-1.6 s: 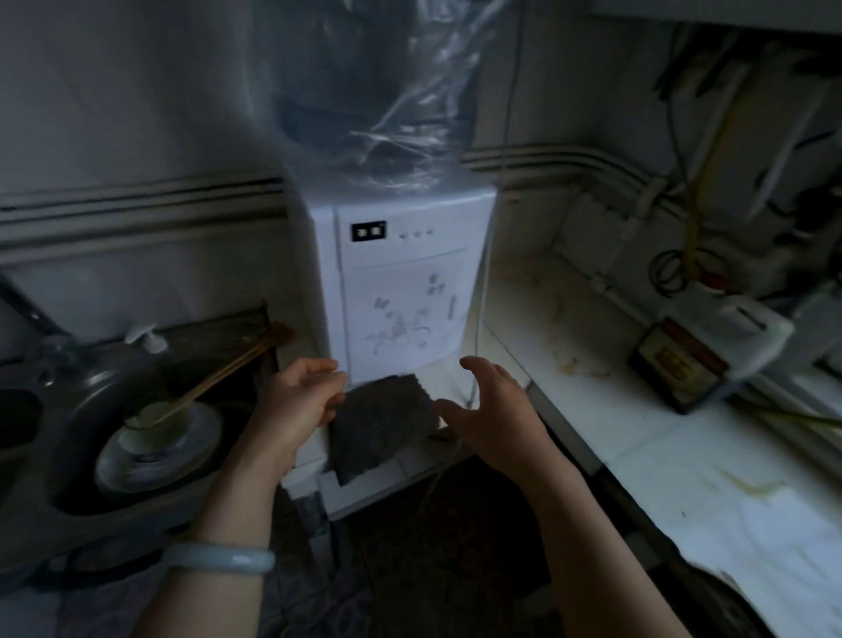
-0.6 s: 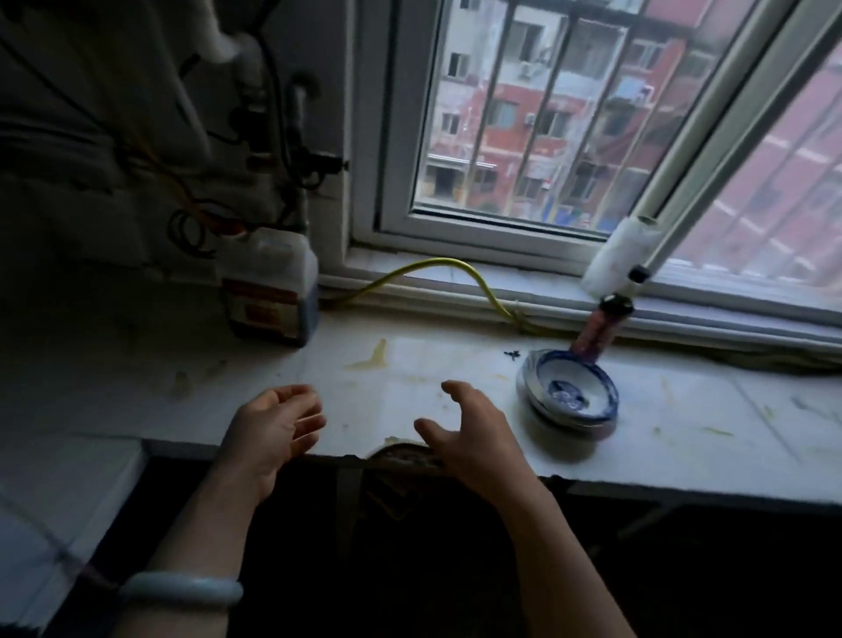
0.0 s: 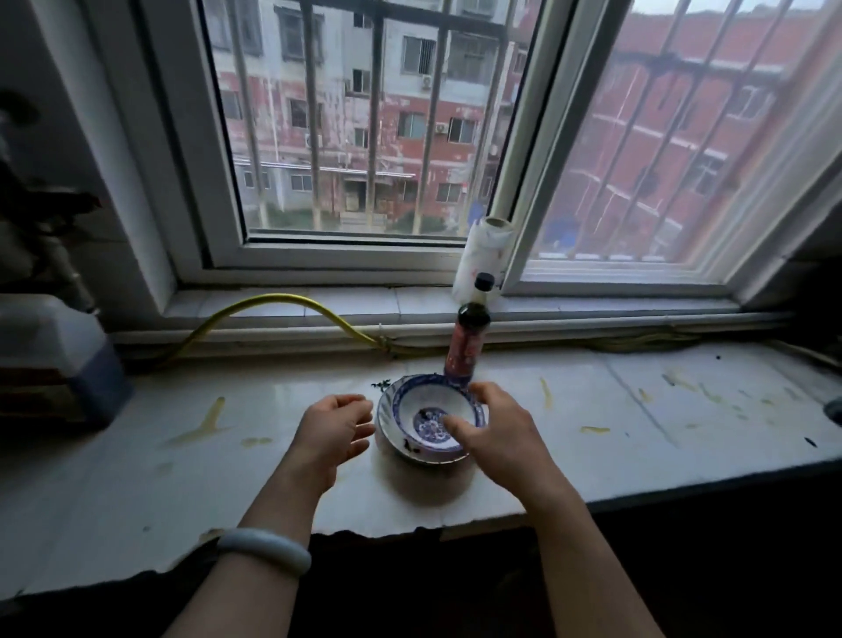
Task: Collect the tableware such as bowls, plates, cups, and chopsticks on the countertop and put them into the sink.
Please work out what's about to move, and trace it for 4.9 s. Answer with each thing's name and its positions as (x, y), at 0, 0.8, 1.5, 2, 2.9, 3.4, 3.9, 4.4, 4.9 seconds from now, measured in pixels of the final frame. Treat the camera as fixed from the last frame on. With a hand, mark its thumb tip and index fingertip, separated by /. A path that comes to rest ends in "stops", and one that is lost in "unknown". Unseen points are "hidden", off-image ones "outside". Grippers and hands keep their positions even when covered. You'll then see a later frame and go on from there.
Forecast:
stack of blue-and-white bowl and plates: (430, 420) (434, 425) (421, 422) (338, 432) outside hidden hidden hidden hidden
left hand: (369, 404)/(369, 404) (419, 410)/(381, 402) (392, 421)/(385, 417) (296, 451)/(297, 445) outside unknown
right hand: (444, 415)/(465, 382) (466, 415)/(477, 413) (456, 415)/(454, 415) (373, 402)/(376, 402) outside unknown

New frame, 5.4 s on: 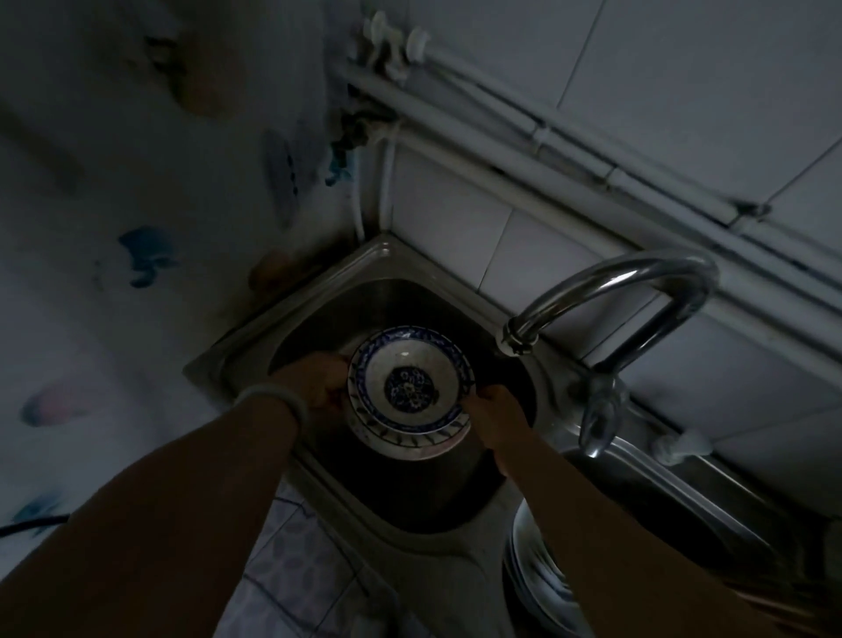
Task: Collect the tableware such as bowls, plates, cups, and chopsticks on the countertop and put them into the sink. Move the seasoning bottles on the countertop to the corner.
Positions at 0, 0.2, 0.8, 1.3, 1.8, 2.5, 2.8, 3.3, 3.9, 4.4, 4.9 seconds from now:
stack of blue-and-white bowl and plates: (409, 392) (418, 396) (416, 406) (413, 411) (413, 417) (413, 417) hidden hidden hidden hidden hidden
left hand: (363, 391)/(370, 390) (379, 393)/(379, 395) (379, 398)/(377, 405) (361, 398)/(359, 401) (386, 333)/(386, 328) outside outside unknown
right hand: (460, 401)/(471, 412) (463, 412)/(469, 410) (475, 410)/(481, 403) (481, 420)/(485, 412) (478, 426)/(480, 433) outside unknown

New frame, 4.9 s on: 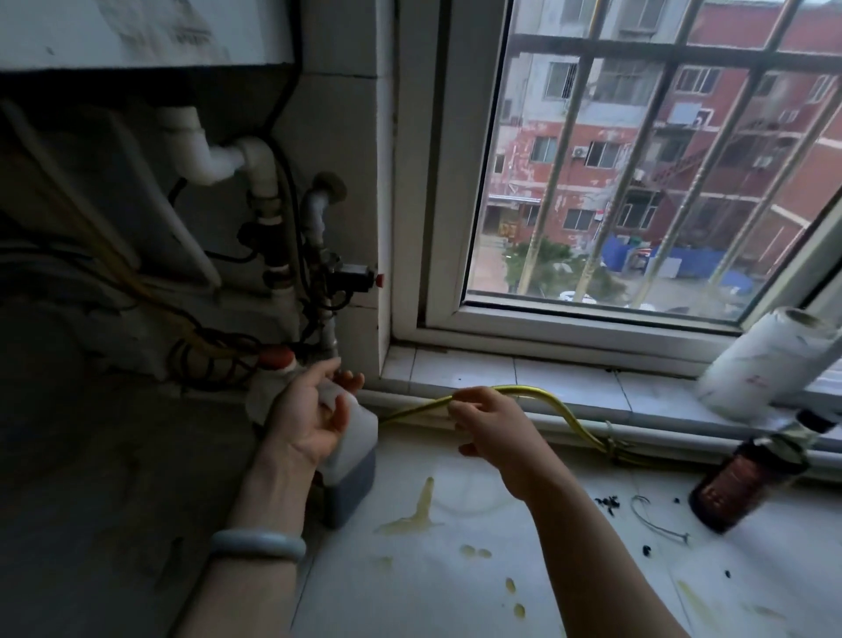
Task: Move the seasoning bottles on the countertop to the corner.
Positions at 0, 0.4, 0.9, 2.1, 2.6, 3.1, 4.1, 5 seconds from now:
plastic jug with red cap: (326, 441) (473, 472) (676, 547) (664, 554) (694, 561) outside outside outside
dark sauce bottle with red label: (753, 476) (753, 476) (753, 476) (745, 476) (788, 524) outside outside outside
left hand: (341, 362)/(345, 367) (508, 399)/(516, 403) (745, 498)/(741, 482) (733, 492)/(721, 485) (779, 491)/(772, 486) outside outside outside
right hand: (451, 404)/(449, 396) (598, 438)/(588, 429) (828, 488)/(816, 476) (764, 448)/(770, 436) (830, 481)/outside outside outside outside

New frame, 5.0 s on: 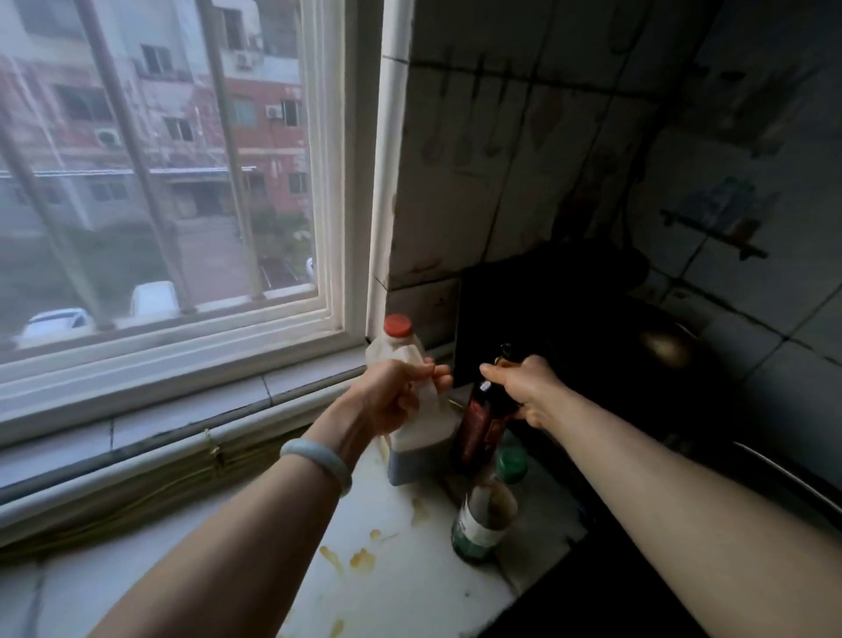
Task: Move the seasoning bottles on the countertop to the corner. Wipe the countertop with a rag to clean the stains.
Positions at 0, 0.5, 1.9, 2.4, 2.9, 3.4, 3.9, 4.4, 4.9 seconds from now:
plastic jug with red cap: (413, 408) (444, 401) (431, 392) (427, 400) (427, 400) hidden hidden hidden hidden
dark sauce bottle with red label: (487, 412) (504, 419) hidden hidden hidden hidden hidden hidden hidden
small bottle with green cap: (485, 513) (485, 513) (473, 454) (474, 452) (474, 452) hidden hidden hidden hidden
left hand: (432, 373)/(436, 361) (470, 369)/(470, 359) (471, 354)/(472, 362) (371, 461)/(367, 452) (109, 584)/(112, 575) unknown
right hand: (475, 365)/(495, 367) (495, 379)/(503, 375) (462, 471)/(488, 443) (404, 530)/(413, 522) (179, 534)/(191, 527) unknown

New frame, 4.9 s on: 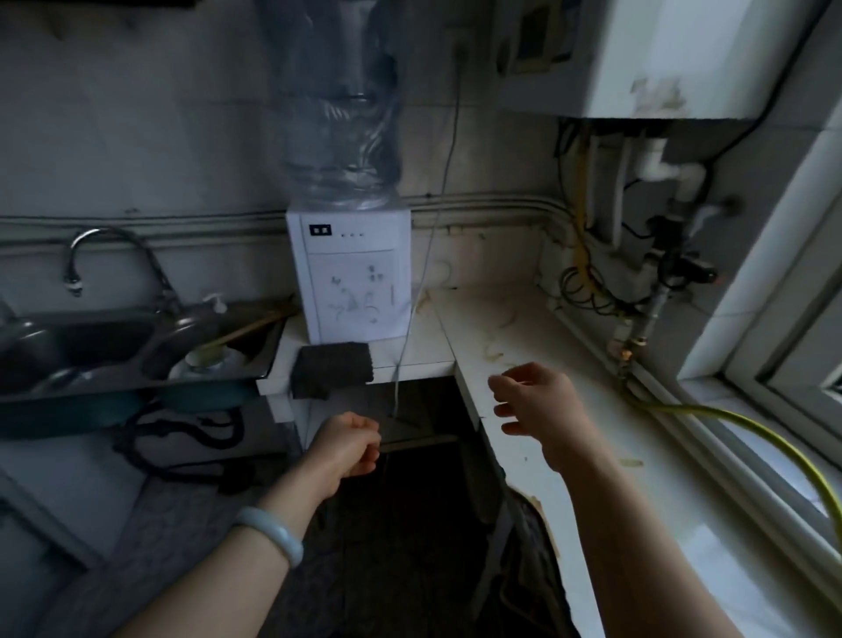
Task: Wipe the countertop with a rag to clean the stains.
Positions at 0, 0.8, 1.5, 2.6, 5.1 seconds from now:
dark gray rag: (331, 367) (331, 367) (346, 349) (471, 343) (526, 319)
left hand: (375, 440)/(378, 431) (317, 366)/(301, 387) (335, 328)/(331, 318) (463, 315)/(473, 324) (440, 328)/(430, 308)
right hand: (493, 378)/(496, 388) (408, 335)/(414, 337) (371, 328)/(377, 337) (463, 320)/(467, 311) (509, 302)/(524, 301)

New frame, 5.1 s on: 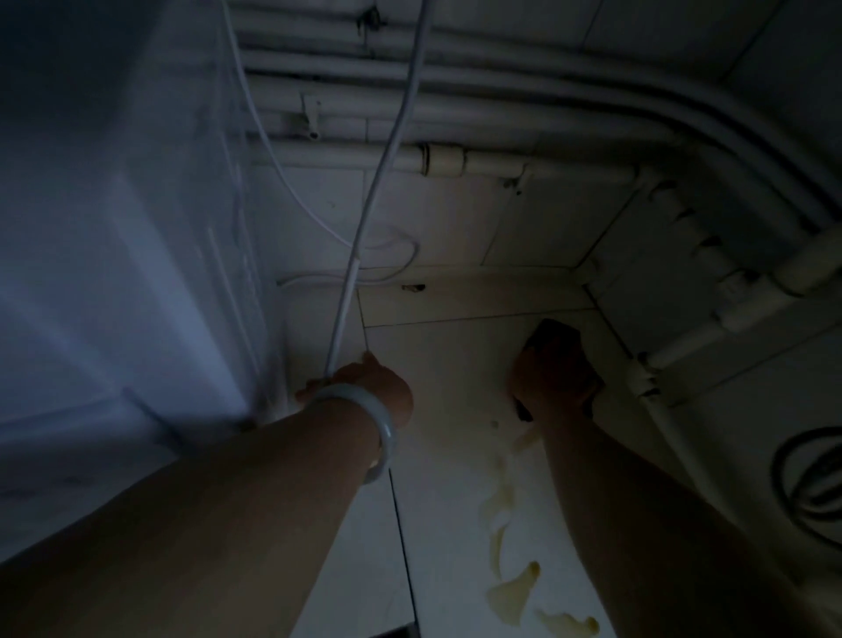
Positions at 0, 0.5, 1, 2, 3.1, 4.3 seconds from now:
dark gray rag: (558, 368) (548, 373) (538, 377) (566, 459) (685, 581) outside

